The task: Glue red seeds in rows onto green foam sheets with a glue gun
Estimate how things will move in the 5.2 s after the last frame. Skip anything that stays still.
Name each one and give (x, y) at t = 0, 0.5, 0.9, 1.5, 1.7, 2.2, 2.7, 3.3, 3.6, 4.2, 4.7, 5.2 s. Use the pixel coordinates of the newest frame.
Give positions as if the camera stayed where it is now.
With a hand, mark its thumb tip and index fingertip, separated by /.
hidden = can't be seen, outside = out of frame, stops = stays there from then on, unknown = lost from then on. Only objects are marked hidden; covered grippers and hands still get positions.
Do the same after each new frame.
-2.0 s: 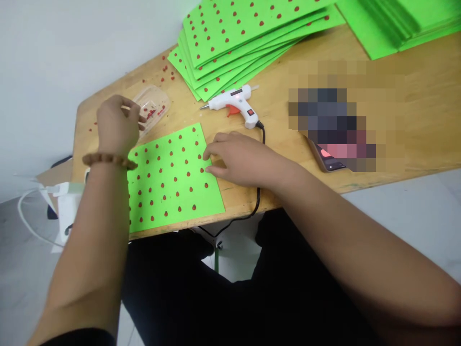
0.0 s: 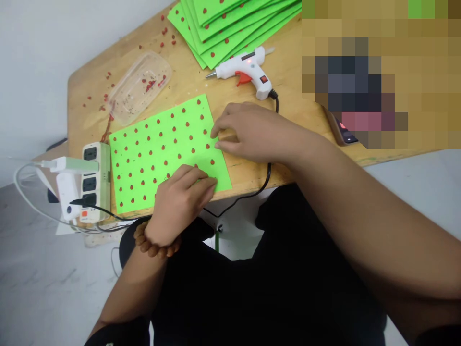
left hand: (213, 184)/(216, 185) (213, 185)/(214, 183) (213, 189)/(214, 187) (214, 195)/(215, 184) (216, 197)/(215, 191) (215, 196)/(218, 188) (212, 195)/(208, 194) (225, 199)/(222, 177) (186, 175)/(173, 147) (149, 165)/(126, 137) (166, 169)/(155, 151) (135, 160)/(139, 163)
right hand: (217, 144)/(212, 139) (217, 145)/(212, 140) (217, 144)/(212, 138) (216, 144)/(212, 140) (217, 143)/(212, 139) (218, 143)/(212, 139) (218, 145)/(214, 139) (212, 138)/(209, 127) (193, 167)/(202, 128) (193, 174)/(193, 144) (203, 169)/(204, 143) (196, 173)/(197, 146)

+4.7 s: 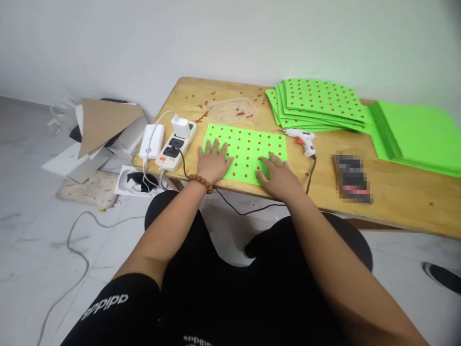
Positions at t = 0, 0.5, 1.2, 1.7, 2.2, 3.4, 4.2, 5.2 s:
left hand: (231, 159)/(225, 145) (221, 142)/(221, 145) (218, 150)/(226, 146) (226, 148)/(226, 150) (212, 143)/(213, 142) (216, 146)/(218, 145) (205, 126)/(210, 123) (204, 137)/(210, 112)

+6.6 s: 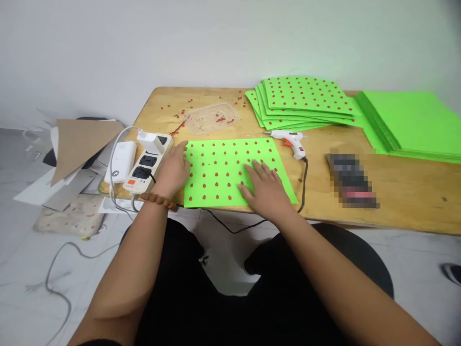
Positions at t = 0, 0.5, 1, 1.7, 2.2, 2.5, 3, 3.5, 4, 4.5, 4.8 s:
left hand: (183, 160)/(187, 142) (193, 160)/(199, 147) (171, 150)/(177, 134) (187, 162)/(189, 160) (187, 159)/(187, 161) (172, 151)/(175, 141) (187, 158)/(188, 131) (229, 180)/(231, 179) (234, 185)/(232, 187) (198, 165)/(198, 160) (201, 166)/(198, 167)
right hand: (240, 185)/(245, 166) (240, 186)/(247, 167) (241, 185)/(248, 168) (241, 186)/(248, 168) (241, 186)/(247, 168) (240, 186)/(247, 168) (247, 181)/(250, 163) (254, 182)/(246, 172) (245, 182)/(244, 185) (283, 169)/(284, 177) (282, 176)/(277, 173)

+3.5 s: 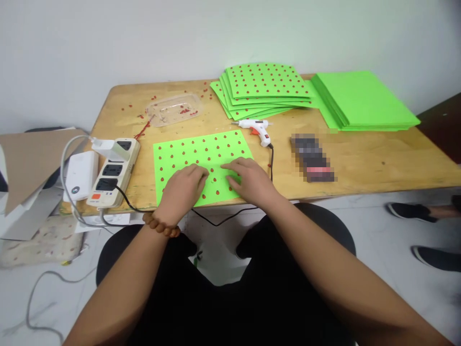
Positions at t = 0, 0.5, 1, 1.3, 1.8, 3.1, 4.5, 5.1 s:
left hand: (203, 178)/(205, 177) (210, 182)/(209, 185) (167, 169)/(167, 163) (170, 170)/(167, 171) (210, 183)/(210, 181) (205, 178)/(202, 179) (202, 148)/(200, 150) (210, 153)/(208, 155)
right hand: (228, 177)/(220, 168) (220, 178)/(220, 181) (250, 161)/(253, 168) (251, 167)/(247, 165) (238, 169)/(237, 165) (235, 168)/(233, 164) stops

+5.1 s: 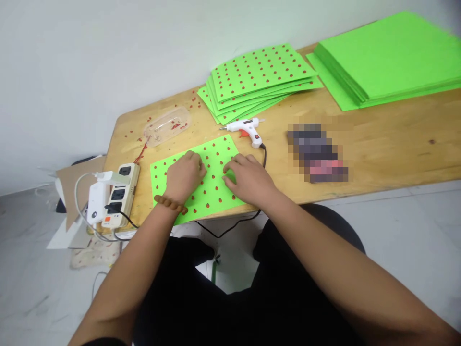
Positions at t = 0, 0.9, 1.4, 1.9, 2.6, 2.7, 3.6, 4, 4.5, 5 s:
green foam sheet with red seeds: (199, 179) (199, 179) (194, 189) (163, 172) (178, 220) (183, 225) (199, 182) (191, 190) stops
left hand: (199, 166)/(199, 168) (144, 189)/(146, 190) (166, 232)/(180, 218) (130, 239)/(152, 218) (133, 266)/(138, 257) unknown
right hand: (225, 176)/(225, 171) (222, 200)/(222, 172) (236, 218)/(223, 195) (239, 199)/(218, 191) (237, 224)/(218, 212) (243, 228)/(221, 217) (243, 213)/(227, 190) (224, 228)/(224, 190) (205, 171)/(220, 149) (205, 174)/(210, 154)

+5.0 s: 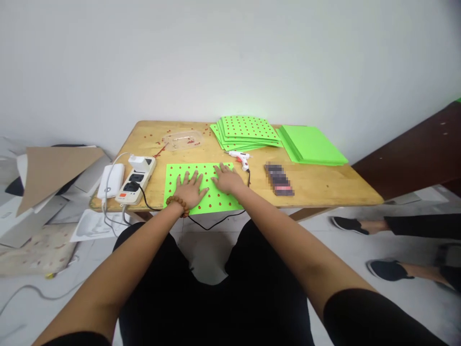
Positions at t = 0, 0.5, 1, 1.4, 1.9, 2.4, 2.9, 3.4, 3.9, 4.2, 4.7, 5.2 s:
left hand: (207, 189)/(202, 176) (197, 178)/(189, 166) (184, 174)/(178, 166) (185, 183)/(180, 173) (192, 182)/(186, 174) (199, 174)/(192, 165) (206, 175)/(199, 165) (211, 177)/(206, 167) (211, 173)/(206, 164) (207, 172)/(200, 163) (197, 176)/(191, 167) (197, 176)/(190, 166)
right hand: (211, 178)/(215, 167) (208, 178)/(212, 166) (200, 178)/(201, 167) (194, 184)/(198, 171) (203, 188)/(207, 175) (208, 186)/(214, 172) (213, 185)/(217, 172) (215, 178)/(223, 168) (215, 174)/(221, 163) (210, 173)/(214, 162) (204, 180)/(208, 169) (205, 188)/(209, 175)

